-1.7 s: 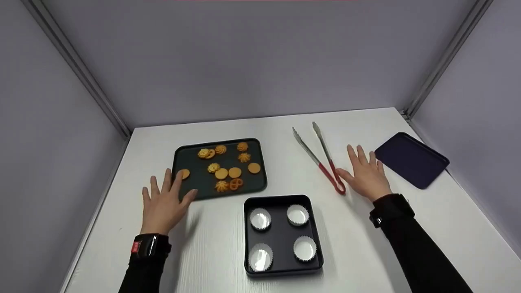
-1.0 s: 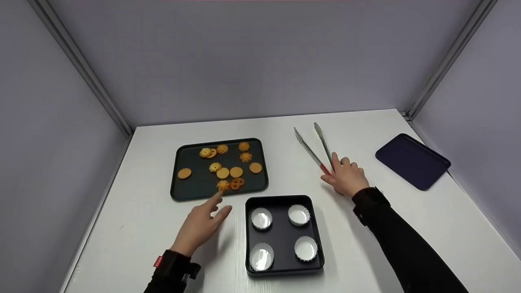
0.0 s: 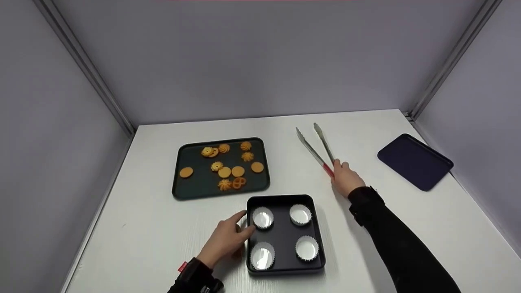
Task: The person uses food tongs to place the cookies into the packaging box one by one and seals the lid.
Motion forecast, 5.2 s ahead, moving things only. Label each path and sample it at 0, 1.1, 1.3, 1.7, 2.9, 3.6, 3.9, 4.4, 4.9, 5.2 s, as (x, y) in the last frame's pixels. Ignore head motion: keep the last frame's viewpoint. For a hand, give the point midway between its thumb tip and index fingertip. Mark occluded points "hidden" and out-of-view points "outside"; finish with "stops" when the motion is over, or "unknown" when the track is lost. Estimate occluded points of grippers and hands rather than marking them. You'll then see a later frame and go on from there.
metal tongs with red handles: (324, 160) (294, 154) (287, 159) (283, 163) (278, 163) (289, 159) (304, 160) (340, 177) (353, 200) (358, 205)
star-shaped cookie: (247, 156) (247, 156) (247, 156) (247, 156) (248, 157) (254, 149) (263, 148) (287, 170) (296, 202) (301, 208)
right hand: (334, 170) (311, 169) (304, 171) (300, 175) (295, 173) (310, 170) (328, 173) (372, 188) (389, 209) (392, 212)

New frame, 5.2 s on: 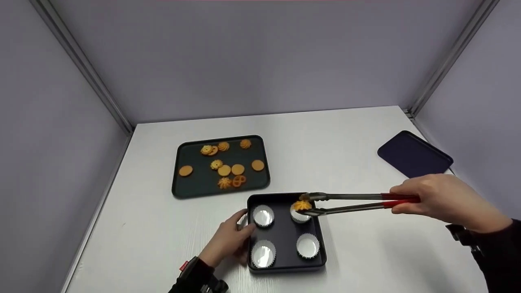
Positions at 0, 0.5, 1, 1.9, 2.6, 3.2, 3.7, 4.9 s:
metal tongs with red handles: (359, 203) (355, 204) (354, 203) (329, 173) (299, 166) (292, 165) (288, 163) (293, 161)
right hand: (394, 209) (390, 211) (389, 210) (358, 183) (323, 173) (312, 171) (307, 170) (317, 169)

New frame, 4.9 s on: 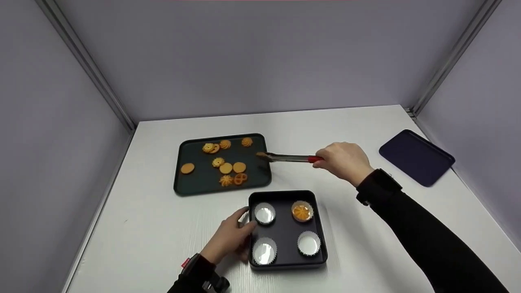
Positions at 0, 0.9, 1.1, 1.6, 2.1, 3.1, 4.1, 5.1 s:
metal tongs with red handles: (295, 159) (314, 191) (312, 196) (307, 203) (305, 201) (295, 178) (274, 177) (285, 171)
flat round cookie: (262, 155) (267, 192) (266, 198) (264, 207) (263, 218) stops
pretzel-shaped cookie: (240, 178) (240, 178) (240, 178) (240, 178) (240, 178) (240, 178) (240, 178) (253, 169)
right hand: (318, 167) (342, 197) (341, 201) (336, 207) (335, 207) (320, 187) (293, 185) (304, 180)

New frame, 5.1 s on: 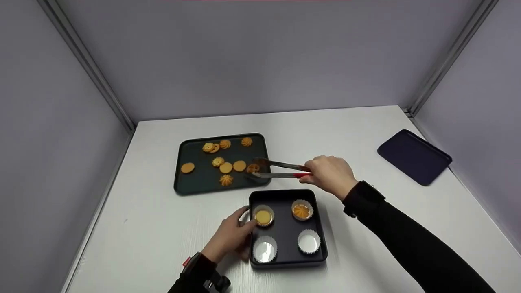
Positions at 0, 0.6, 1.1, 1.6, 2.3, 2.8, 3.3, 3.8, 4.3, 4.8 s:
metal tongs with red handles: (285, 170) (287, 171) (294, 169) (313, 168) (341, 181) (359, 203) (370, 220) (368, 229) stops
pretzel-shaped cookie: (253, 168) (254, 169) (259, 165) (268, 160) (288, 176) (301, 204) (311, 225) (310, 237) (308, 239) (303, 244)
right hand: (304, 179) (307, 181) (318, 181) (342, 182) (375, 192) (398, 211) (410, 227) (406, 234) (402, 235) (401, 234)

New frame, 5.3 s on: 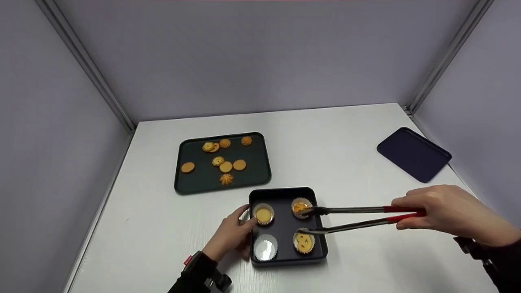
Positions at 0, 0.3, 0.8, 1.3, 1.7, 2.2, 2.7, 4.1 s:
metal tongs with red handles: (360, 217) (350, 197) (319, 166) (291, 151) (282, 147) (275, 147) stops
right hand: (396, 223) (385, 207) (349, 178) (318, 166) (304, 161) (293, 159) stops

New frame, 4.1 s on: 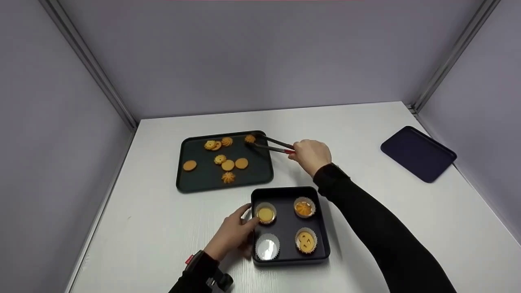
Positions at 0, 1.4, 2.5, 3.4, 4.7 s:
metal tongs with red handles: (278, 146) (293, 159) (309, 165) (321, 174) (324, 204)
swirl cookie: (250, 139) (257, 151) (265, 152) (270, 161) (268, 199)
right hand: (293, 157) (314, 168) (338, 179) (351, 188) (355, 212)

